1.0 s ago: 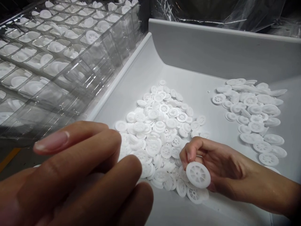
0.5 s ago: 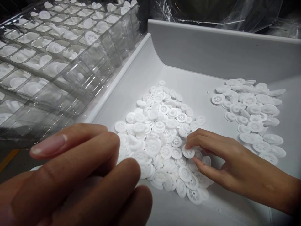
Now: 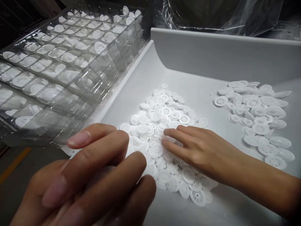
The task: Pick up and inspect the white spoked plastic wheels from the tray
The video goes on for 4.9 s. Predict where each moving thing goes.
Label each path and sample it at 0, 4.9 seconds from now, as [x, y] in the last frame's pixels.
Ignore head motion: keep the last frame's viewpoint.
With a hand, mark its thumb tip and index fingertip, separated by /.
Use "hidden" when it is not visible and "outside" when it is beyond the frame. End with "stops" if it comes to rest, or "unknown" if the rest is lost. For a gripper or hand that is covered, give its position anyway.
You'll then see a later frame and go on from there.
right hand: [182, 143]/[167, 145] [180, 169]/[179, 176]

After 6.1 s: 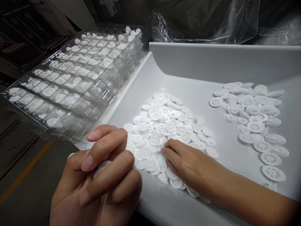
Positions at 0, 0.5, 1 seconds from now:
left hand: [87, 161]/[82, 139] [89, 164]/[81, 141] [98, 156]/[86, 140]
right hand: [175, 160]/[165, 161] [174, 158]/[170, 169] [180, 162]/[166, 164]

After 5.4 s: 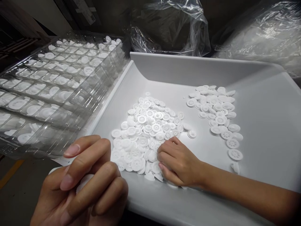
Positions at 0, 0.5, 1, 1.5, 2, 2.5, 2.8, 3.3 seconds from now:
small bunch of white plastic wheels: hidden [83, 185] [83, 186] [83, 185] [91, 174] [100, 163] [108, 160] [115, 158]
right hand: [160, 163]/[164, 167] [176, 136]/[172, 125] [170, 131]/[170, 133] [167, 136]/[173, 140] [167, 130]/[175, 137] [167, 131]/[163, 126] [177, 127]/[173, 121] [248, 178]/[244, 187]

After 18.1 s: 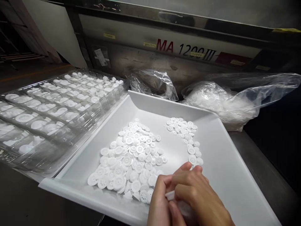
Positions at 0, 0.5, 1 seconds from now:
handful of white plastic wheels: [178, 201] [178, 190] [173, 189]
left hand: [178, 170]/[189, 165] [170, 162]/[175, 153] [167, 166]/[172, 152]

